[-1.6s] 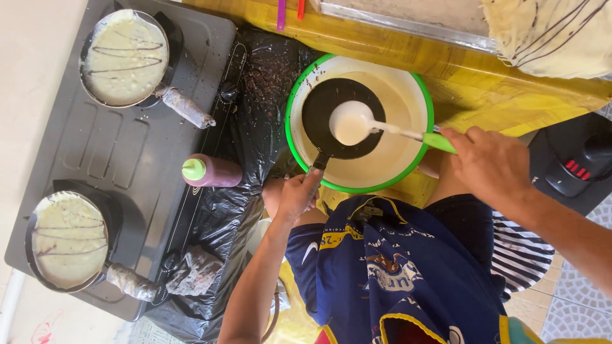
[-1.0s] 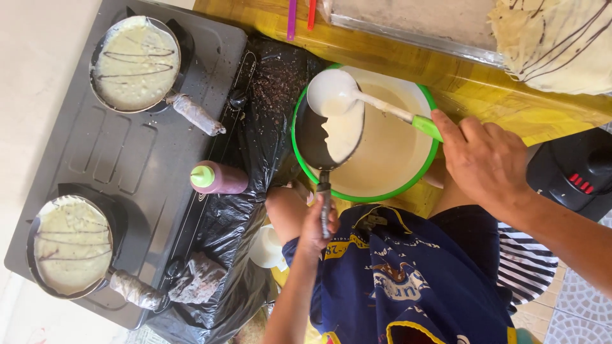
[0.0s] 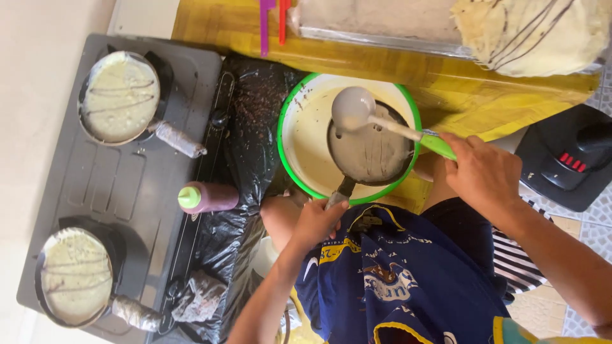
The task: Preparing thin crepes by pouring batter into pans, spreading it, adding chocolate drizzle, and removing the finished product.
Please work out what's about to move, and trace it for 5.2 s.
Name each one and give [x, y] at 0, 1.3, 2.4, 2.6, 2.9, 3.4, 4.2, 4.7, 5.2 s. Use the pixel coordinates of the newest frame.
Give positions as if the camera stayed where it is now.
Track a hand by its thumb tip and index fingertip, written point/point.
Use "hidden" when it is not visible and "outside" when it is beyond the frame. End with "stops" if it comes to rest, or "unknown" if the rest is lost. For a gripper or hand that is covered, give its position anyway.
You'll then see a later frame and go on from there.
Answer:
small frying pan with wrapped handle: [370, 143] [372, 134] [354, 121] [351, 126] [340, 135] [353, 142] [61, 264] [80, 269] [80, 269]
small frying pan with wrapped handle: [75, 277] [75, 277] [75, 277] [75, 277] [75, 277] [75, 277] [95, 182] [409, 80] outside
ladle with green handle: [396, 128] [431, 102] [408, 167] [402, 171] [405, 176] [420, 182] stops
left hand: [344, 205]/[340, 219] [351, 210]/[349, 215] [311, 194]/[302, 196] [307, 197]/[304, 203] [310, 203]/[307, 206] [368, 205]/[369, 208] [139, 276]/[153, 275] unknown
right hand: [455, 159]/[449, 132] [498, 142]/[491, 111] [439, 175]/[419, 167] [428, 181]/[423, 176] [424, 188]/[414, 178] [166, 288]/[187, 270] [219, 225]/[203, 229] [470, 168]/[442, 157] [592, 35]/outside

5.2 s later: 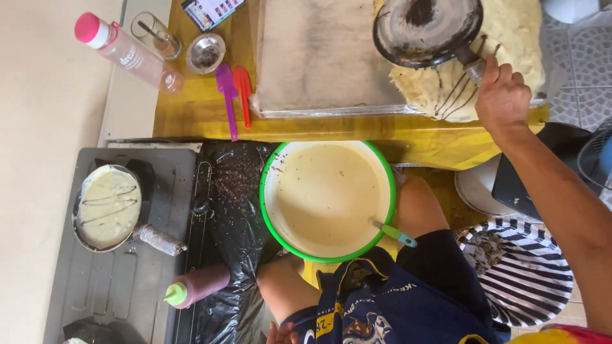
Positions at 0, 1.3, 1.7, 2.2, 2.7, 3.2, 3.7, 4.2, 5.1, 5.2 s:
small frying pan with wrapped handle: [427, 27] outside [283, 248] [302, 231] [152, 313] [221, 279] [292, 221] [295, 201] [284, 192] [286, 185]
ladle with green handle: [390, 231] [390, 231] [390, 231] [390, 231] [390, 231] [390, 231] [360, 197] [345, 202] [300, 228] [301, 233]
chocolate squeeze bottle with green cap: [198, 286] [193, 284] [312, 259] [357, 227] [221, 251] [206, 266] [192, 280] stops
left hand: [260, 325]/[283, 320] outside [305, 329]/[309, 336] [317, 309]/[320, 317] outside outside [296, 291]/[295, 310] [285, 258]/[286, 274] [311, 267]/[318, 270] [311, 262]/[319, 266]
right hand: [494, 80]/[495, 51] [199, 302]/[189, 265] [323, 278]/[317, 239] [357, 249]/[365, 214] [234, 274]/[222, 239] [296, 257]/[299, 241] [391, 193]/[394, 195] [399, 202]/[389, 182] [378, 222]/[353, 209] [378, 226]/[355, 213]

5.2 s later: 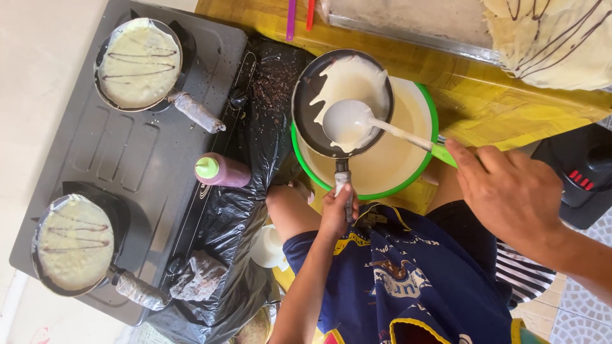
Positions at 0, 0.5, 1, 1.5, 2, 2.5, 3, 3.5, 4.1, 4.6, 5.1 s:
small frying pan with wrapped handle: [342, 103] [388, 140] [401, 131] [417, 101] [361, 113] [361, 123] [335, 135] [207, 79] [140, 67] [139, 72] [139, 72]
small frying pan with wrapped handle: [139, 64] [139, 64] [139, 64] [139, 64] [139, 64] [139, 64] [139, 64] [160, 7] [432, 80] outside outside
ladle with green handle: [402, 134] [418, 135] [476, 100] [426, 123] [422, 160] [407, 172] [414, 179] [423, 186] stops
left hand: [347, 187]/[352, 194] [359, 182]/[353, 198] [378, 212]/[377, 214] [381, 191]/[380, 197] [322, 176]/[309, 185] [323, 185]/[308, 190] [338, 206]/[332, 215] [253, 138]/[266, 145] [164, 116]/[193, 98] [304, 196]/[340, 203] [358, 179]/[373, 186]
right hand: [470, 156]/[453, 135] [460, 163]/[460, 138] [507, 144]/[506, 118] [480, 156]/[484, 130] [444, 171]/[441, 169] [419, 180]/[413, 171] [265, 126]/[262, 111] [235, 62]/[223, 74] [495, 157]/[465, 150] [598, 87]/outside [607, 56]/outside

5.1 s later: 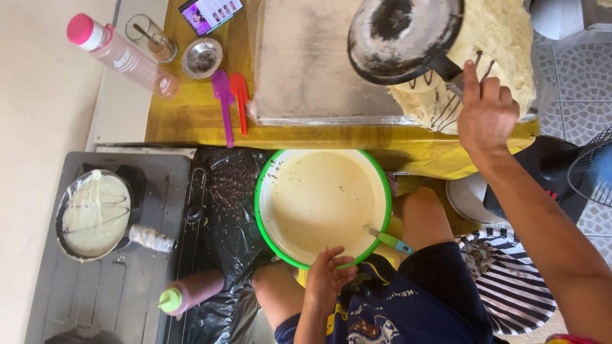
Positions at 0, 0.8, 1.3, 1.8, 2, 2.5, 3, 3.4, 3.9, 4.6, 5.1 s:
small frying pan with wrapped handle: [405, 34] [222, 200] outside [286, 242] [308, 231] [257, 231] [128, 342] [267, 227] [295, 204] [285, 193] [281, 185]
ladle with green handle: [386, 239] [386, 239] [386, 239] [386, 239] [386, 239] [386, 239] [386, 239] [371, 214] [370, 182] [329, 188] [315, 200]
chocolate squeeze bottle with green cap: [192, 290] [192, 290] [189, 290] [306, 258] [326, 230] [298, 210] [200, 272] [193, 270] stops
left hand: [322, 251]/[341, 250] [296, 293]/[283, 270] outside [309, 314]/[311, 328] [324, 302]/[326, 313] [284, 321]/[289, 322] outside [290, 310]/[290, 325] [294, 277]/[285, 288] [281, 253]/[288, 266] [313, 258]/[319, 260]
right hand: [475, 91]/[470, 61] [307, 261]/[308, 274] [203, 301]/[198, 262] [328, 262]/[317, 228] [350, 240]/[342, 207] [302, 221]/[305, 180] [221, 287]/[204, 245] [387, 211]/[390, 203] [408, 173]/[409, 172] [396, 189]/[376, 176] [394, 201]/[371, 190]

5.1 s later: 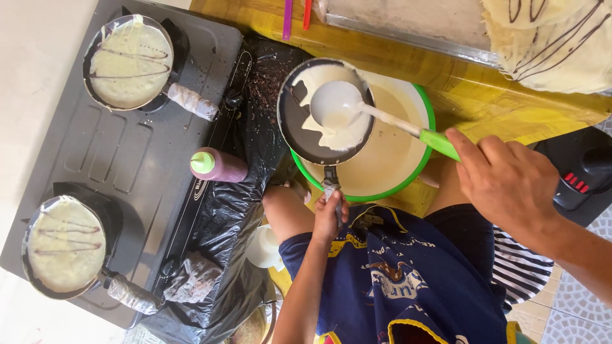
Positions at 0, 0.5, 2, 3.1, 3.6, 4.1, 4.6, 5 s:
small frying pan with wrapped handle: [65, 247] [65, 247] [65, 247] [84, 233] [54, 166] [322, 126] [604, 7] [569, 1]
small frying pan with wrapped handle: [326, 111] [387, 137] [355, 140] [334, 136] [77, 230] [90, 229] stops
ladle with green handle: [392, 119] [417, 127] [409, 171] [434, 186] stops
left hand: [336, 193]/[340, 198] [354, 178]/[354, 198] [320, 196]/[310, 207] [358, 210]/[356, 210] [155, 243]/[174, 242] [136, 297]/[177, 255] [274, 245]/[296, 255] [283, 245]/[300, 255]
right hand: [472, 149]/[456, 128] [472, 165]/[470, 139] [430, 184]/[423, 178] [105, 296]/[129, 294] [146, 209]/[127, 214] [411, 194]/[382, 188] [572, 114]/[592, 93] outside

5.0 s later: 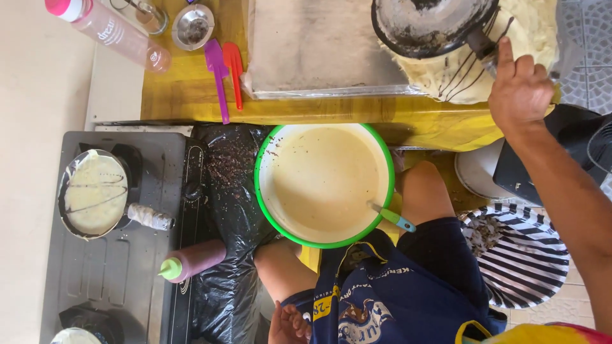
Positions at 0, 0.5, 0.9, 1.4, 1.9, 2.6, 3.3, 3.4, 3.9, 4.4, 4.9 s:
small frying pan with wrapped handle: [435, 17] [186, 203] outside [214, 283] [289, 223] outside [252, 226] [270, 221] [284, 184] [287, 176] [281, 177]
ladle with green handle: [390, 216] [390, 216] [390, 216] [390, 216] hidden hidden [390, 187] [390, 184] [387, 151] [349, 160] [331, 157]
chocolate squeeze bottle with green cap: [193, 261] [193, 261] [193, 261] [259, 234] [364, 216] [201, 258] stops
left hand: [274, 304]/[293, 310] [323, 272]/[298, 242] outside [287, 332]/[292, 338] [326, 282]/[326, 293] outside [296, 291]/[303, 298] [301, 277]/[307, 289] [291, 243]/[281, 249] [285, 226]/[293, 239] [304, 244]/[319, 247]
right hand: [509, 66]/[508, 35] [325, 235]/[306, 259] [233, 266]/[222, 225] [256, 252]/[244, 209] [358, 231]/[351, 196] [212, 276]/[191, 246] [394, 192]/[396, 186] [394, 192]/[406, 191] [426, 157]/[426, 147] [400, 170]/[382, 154] [386, 169]/[365, 155]

